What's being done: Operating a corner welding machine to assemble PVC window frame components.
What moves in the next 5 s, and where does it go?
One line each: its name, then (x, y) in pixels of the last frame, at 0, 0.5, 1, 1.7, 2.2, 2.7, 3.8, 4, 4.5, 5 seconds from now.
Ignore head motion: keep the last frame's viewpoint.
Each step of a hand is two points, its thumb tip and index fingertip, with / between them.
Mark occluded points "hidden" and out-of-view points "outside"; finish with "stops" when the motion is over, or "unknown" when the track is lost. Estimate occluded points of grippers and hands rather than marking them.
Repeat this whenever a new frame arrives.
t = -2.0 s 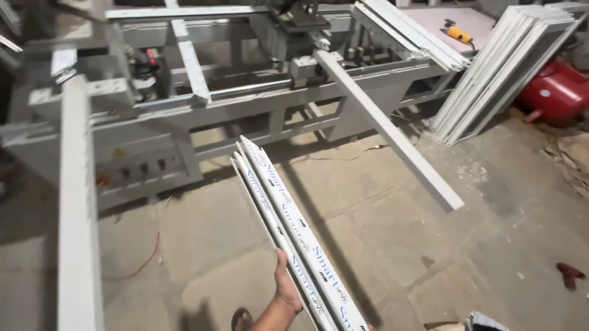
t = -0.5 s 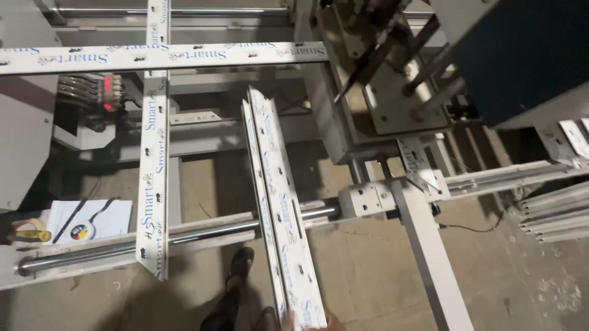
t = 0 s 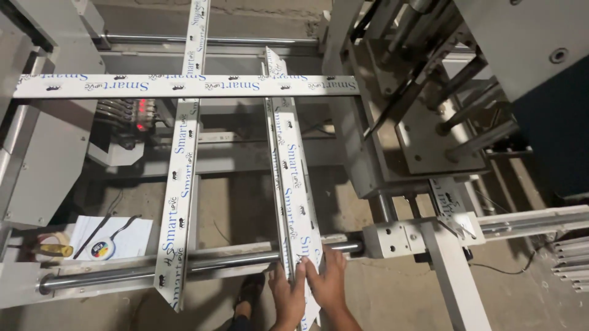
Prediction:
wide grooved white PVC profile bundle: (293, 184) (290, 176) (292, 219) (296, 172) (296, 137) (302, 134) (306, 137) (307, 135) (306, 145) (306, 145)
left hand: (303, 268)/(295, 259) (306, 258)/(280, 239) (290, 220)/(290, 226) (285, 241)/(284, 229) (301, 194)/(295, 183) (305, 173)/(297, 171) (315, 183)/(300, 187) (318, 197)/(307, 201) (298, 233)/(285, 224) (306, 320)/(306, 317)
right hand: (306, 263)/(319, 247) (308, 257)/(322, 246) (291, 226)/(313, 225) (288, 252)/(307, 228) (294, 213)/(319, 170) (303, 182)/(326, 157) (330, 205)/(342, 200) (330, 257)/(348, 239) outside outside

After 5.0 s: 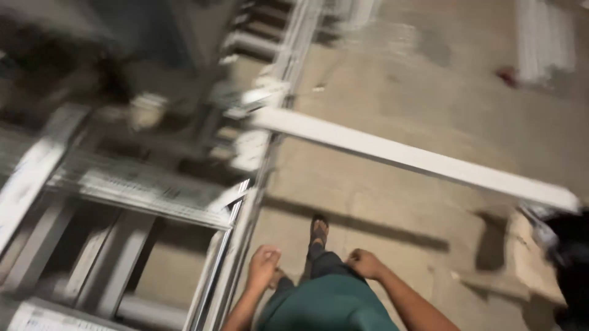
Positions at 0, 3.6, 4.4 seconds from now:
right hand: (346, 259)/(353, 257) (347, 28)/(343, 26) outside

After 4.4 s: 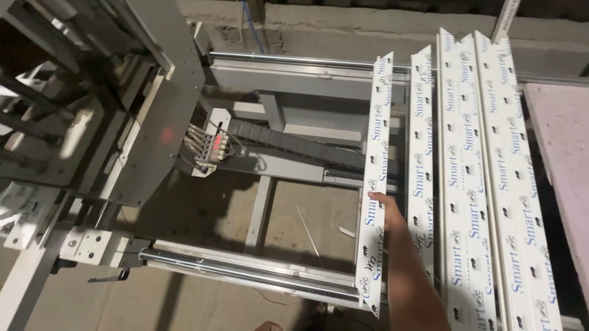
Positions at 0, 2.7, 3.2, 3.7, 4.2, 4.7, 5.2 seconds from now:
narrow mitred white PVC profile: (375, 184) outside outside outside outside (18, 126) (35, 126)
right hand: (369, 194)/(362, 198) outside outside outside outside (19, 149)/(25, 150) (28, 150)/(34, 153)

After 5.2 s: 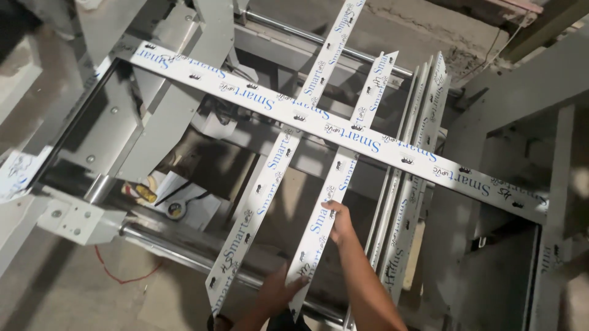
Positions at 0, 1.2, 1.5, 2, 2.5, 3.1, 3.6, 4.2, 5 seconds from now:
U-shaped welded white PVC frame: (322, 124) (344, 122) (341, 127) (270, 264) outside outside outside outside outside
left hand: (305, 280)/(299, 273) (231, 312)/(226, 299) (232, 311)/(227, 296) (179, 300)/(180, 281) outside outside outside outside outside
right hand: (325, 205)/(319, 203) (377, 153)/(381, 121) (372, 156)/(376, 130) (326, 290)/(321, 270) outside outside outside outside outside

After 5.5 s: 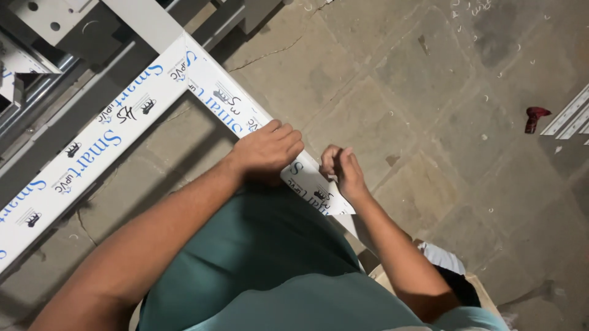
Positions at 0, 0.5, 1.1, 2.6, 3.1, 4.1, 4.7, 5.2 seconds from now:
U-shaped welded white PVC frame: (37, 193) (15, 221) outside outside outside outside outside outside
small beige spacer block: hidden (392, 161) (24, 314) hidden outside outside outside outside
left hand: (280, 168)/(291, 151) (286, 175)/(300, 144) (56, 306)/(71, 288) outside outside outside outside outside
right hand: (350, 147)/(326, 167) (469, 131)/(418, 138) outside outside outside outside outside outside

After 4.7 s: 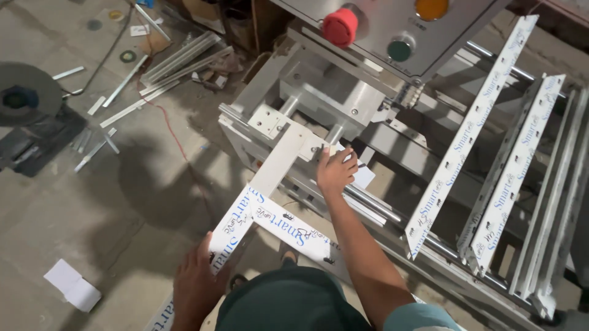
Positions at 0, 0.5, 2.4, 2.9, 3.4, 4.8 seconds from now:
U-shaped welded white PVC frame: (405, 290) (405, 309) outside outside outside (401, 325)
small beige spacer block: (335, 150) (328, 162) stops
left hand: (229, 264)/(207, 234) (227, 267)/(205, 254) outside outside outside (247, 244)/(209, 240)
right hand: (327, 151)/(351, 148) outside/(424, 310) unknown

